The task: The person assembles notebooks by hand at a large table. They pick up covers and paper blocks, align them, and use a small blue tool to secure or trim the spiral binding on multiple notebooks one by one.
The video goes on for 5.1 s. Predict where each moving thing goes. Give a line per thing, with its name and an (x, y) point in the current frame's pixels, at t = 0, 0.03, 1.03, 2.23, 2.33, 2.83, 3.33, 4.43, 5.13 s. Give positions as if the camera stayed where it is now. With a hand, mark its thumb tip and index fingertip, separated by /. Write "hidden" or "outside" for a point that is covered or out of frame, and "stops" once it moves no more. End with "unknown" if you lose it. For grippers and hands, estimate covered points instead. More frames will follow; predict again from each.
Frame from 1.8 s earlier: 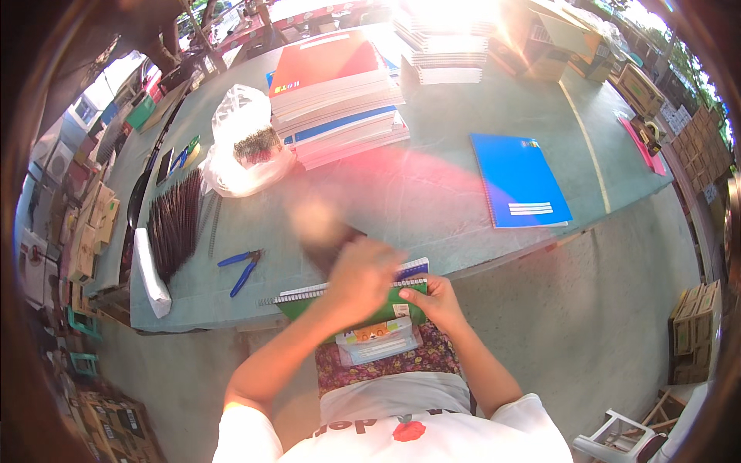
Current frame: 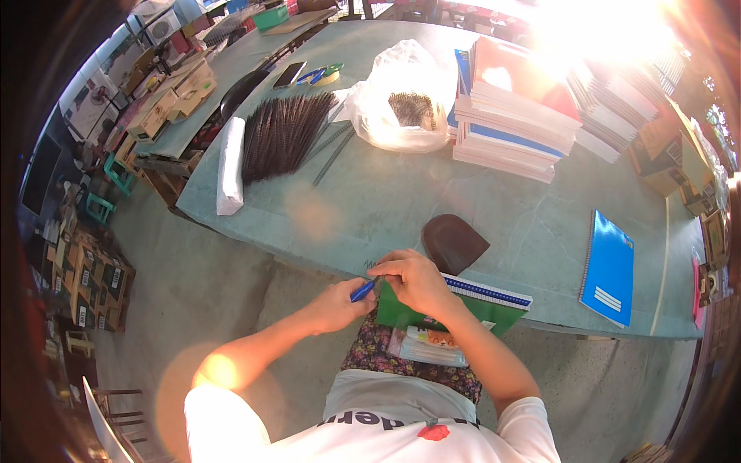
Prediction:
green spiral notebook: (452, 310) (452, 311) (454, 309) (629, 284) (615, 278) (595, 265) (596, 252) (600, 258) (600, 258)
dark blue notebook: (480, 292) (480, 292) (480, 292) (480, 292) (480, 292) (480, 292) (480, 292) (449, 297) (459, 303)
light blue spiral notebook: (609, 269) (609, 269) (609, 269) (609, 269) (609, 269) (609, 269) (562, 265) (571, 266) (571, 266)
blue-handled cutters: (365, 288) (365, 289) (364, 307) (353, 202) stops
black spiral coil: hidden hidden hidden hidden hidden (311, 139) (304, 154) (224, 119) (349, 295)
left hand: (362, 305)/(366, 298) (361, 303)/(363, 296) (369, 306)/(381, 308) (350, 200)/(344, 186) (338, 188)/(329, 176) (294, 165)/(295, 170) (285, 178)/(287, 183) (184, 121)/(184, 114) (376, 298)/(374, 278)
right hand: (388, 279)/(373, 273) (387, 279)/(373, 273) (390, 279)/(396, 272) (657, 296)/(657, 287) (644, 294)/(645, 289) (616, 289)/(617, 291) (611, 283)/(615, 283) (406, 289)/(414, 267) (394, 291)/(411, 284)

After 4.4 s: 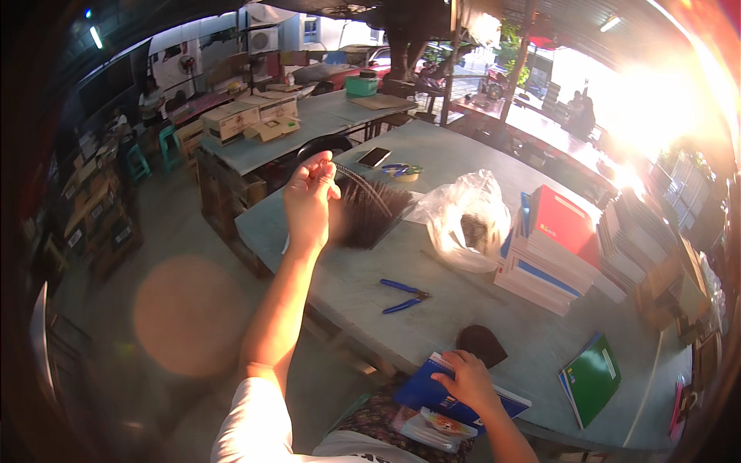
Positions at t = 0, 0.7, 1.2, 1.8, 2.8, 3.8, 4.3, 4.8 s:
dark blue notebook: (457, 394) (472, 394) (475, 395) (474, 393) (475, 393) (472, 390) (477, 389) (481, 393)
black spiral coil: (359, 185) (386, 367) (372, 369) (378, 370) (367, 364) (371, 354) (379, 348) (385, 337)
left hand: (326, 166)/(324, 158) (409, 376)/(410, 360) (417, 367)/(418, 360) (419, 368)/(421, 361) (413, 362)/(413, 355) (407, 365)/(410, 351) (408, 356)/(407, 346) (439, 333)/(433, 326)
right hand: (436, 375)/(447, 360) (424, 375)/(438, 373) (424, 371)/(432, 367) stops

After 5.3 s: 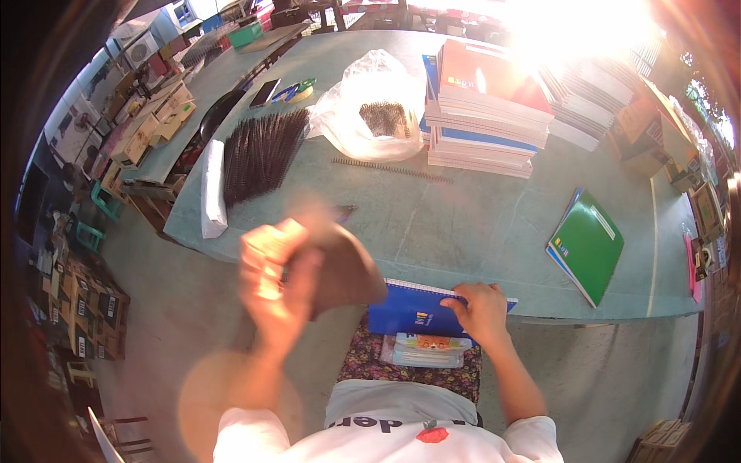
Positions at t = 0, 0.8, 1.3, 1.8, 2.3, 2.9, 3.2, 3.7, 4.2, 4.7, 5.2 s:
dark brown rounded pad: (339, 269) (362, 285) (366, 285) (382, 286) (392, 280) (424, 328) (438, 324) (455, 325) (463, 299) (421, 230) (421, 230)
black spiral coil: (321, 277) (321, 283) (326, 282) (357, 280) (386, 277) (406, 280) (412, 285) (425, 291) (433, 295) (430, 299) (431, 292)
left hand: (331, 252)/(322, 237) (353, 283)/(349, 269) (367, 290)/(372, 279) (375, 285)/(374, 270) (393, 284)/(397, 270) (424, 299)/(432, 288) (434, 304)/(442, 293) (456, 313)/(470, 302) (465, 276)/(471, 259) (462, 313)/(461, 304) (479, 313)/(480, 298)
right hand: (444, 304)/(456, 297) (436, 306)/(443, 301) (443, 304)/(447, 300) (440, 304)/(444, 299) (475, 316)/(478, 309) (473, 312)/(474, 303) (474, 311)/(474, 304) (510, 300)/(484, 312) (500, 301)/(474, 304) (481, 308)/(478, 300) (476, 316)/(475, 308)

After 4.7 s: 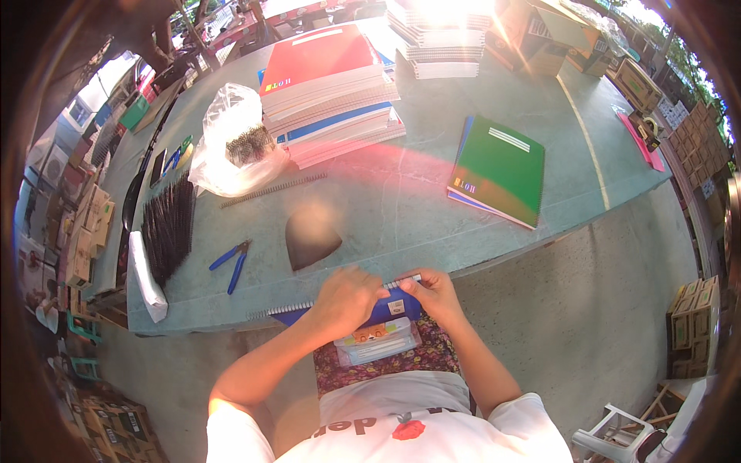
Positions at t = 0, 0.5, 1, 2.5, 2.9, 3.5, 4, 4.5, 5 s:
dark blue notebook: (351, 309) (351, 305) (337, 310) (348, 308) (347, 307) (345, 311) (356, 309) (343, 308) (381, 276)
blue-handled cutters: (235, 262) (235, 262) (235, 262) (277, 323) (279, 319) (280, 323) (282, 342) (270, 329) (224, 293)
black spiral coil: (343, 297) (342, 290) (332, 291) (344, 288) (343, 287) (343, 289) (353, 288) (333, 286) (395, 239)
left hand: (379, 298)/(374, 290) (396, 291)/(390, 276) (409, 293)/(409, 284) (287, 334)/(294, 328) (286, 330)/(281, 328) (284, 332)/(276, 325) (285, 334)/(303, 334) (280, 344)/(283, 331) (233, 298)/(230, 287)
right hand: (399, 284)/(394, 277) (402, 293)/(399, 285) (410, 291)/(407, 285) (291, 304)/(273, 303) (287, 304)/(270, 305) (286, 309)/(270, 309) (290, 307)/(291, 298) (236, 212)/(242, 185) (415, 269)/(418, 253)

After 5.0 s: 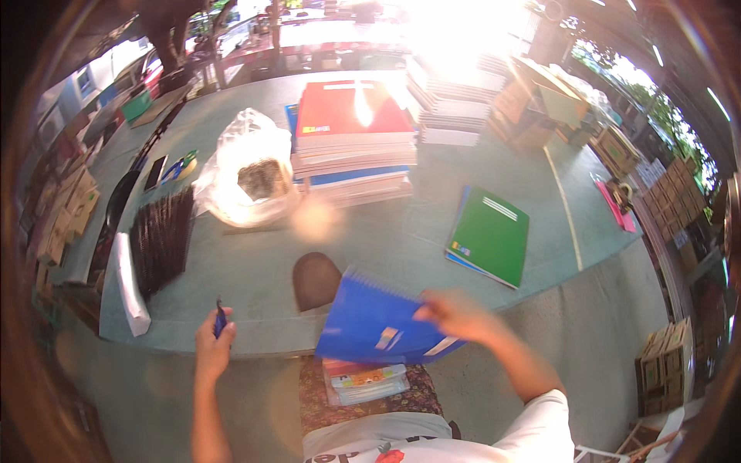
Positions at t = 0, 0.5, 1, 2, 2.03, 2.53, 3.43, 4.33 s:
dark blue notebook: (388, 324) (526, 218) (502, 234) stops
blue-handled cutters: (220, 321) (259, 287) (244, 289) (240, 299) stops
bundle of unbound notebooks: (352, 111) (352, 111) (343, 114) (334, 122) (323, 127) (359, 307) (361, 350) (340, 353)
left hand: (230, 328)/(227, 316) (259, 295)/(245, 280) (252, 295)/(237, 285) (281, 242)/(269, 226) (273, 235)/(275, 220) (330, 331)/(323, 293) (340, 356)/(337, 327) (238, 254)/(236, 246)
right hand: (419, 320)/(422, 306) (484, 184)/(493, 180) (365, 131)/(360, 111) (329, 107)/(323, 83) (336, 112)/(331, 84) (423, 350)/(432, 291) (413, 368)/(416, 359) (382, 314)/(382, 298)

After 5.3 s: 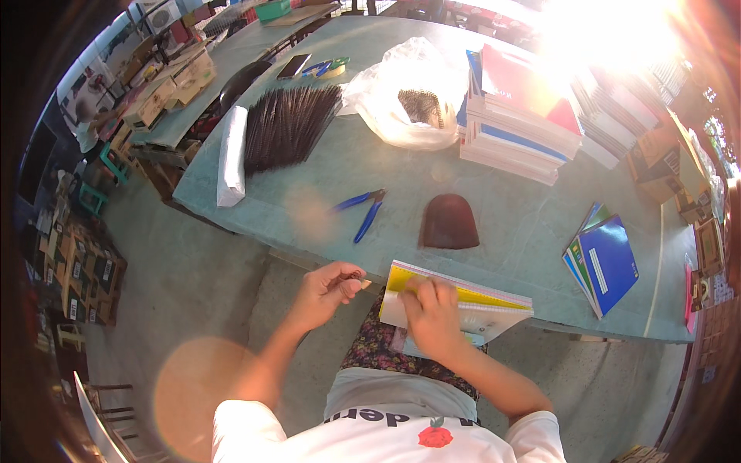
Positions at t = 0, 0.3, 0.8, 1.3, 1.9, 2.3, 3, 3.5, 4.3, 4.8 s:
black spiral coil: (345, 278) (349, 288) (333, 249) (378, 218) (345, 197) (333, 305) (347, 296) (350, 287) (346, 268) (343, 257)
left hand: (354, 282)/(358, 275) (365, 297)/(368, 285) (358, 266)/(360, 254) (357, 253)/(366, 246) (338, 131)/(346, 138) (382, 290)/(380, 282) (383, 281)/(376, 273) (367, 300)/(365, 292) (403, 277)/(400, 274) (387, 328)/(377, 314)
right hand: (410, 306)/(404, 292) (402, 311)/(405, 297) (385, 295)/(405, 291) (400, 280)/(401, 278) (401, 276)/(400, 273) (397, 289)/(397, 278) (399, 288)/(396, 276) (394, 297)/(400, 290) (403, 289)/(408, 277) (529, 338)/(544, 335)

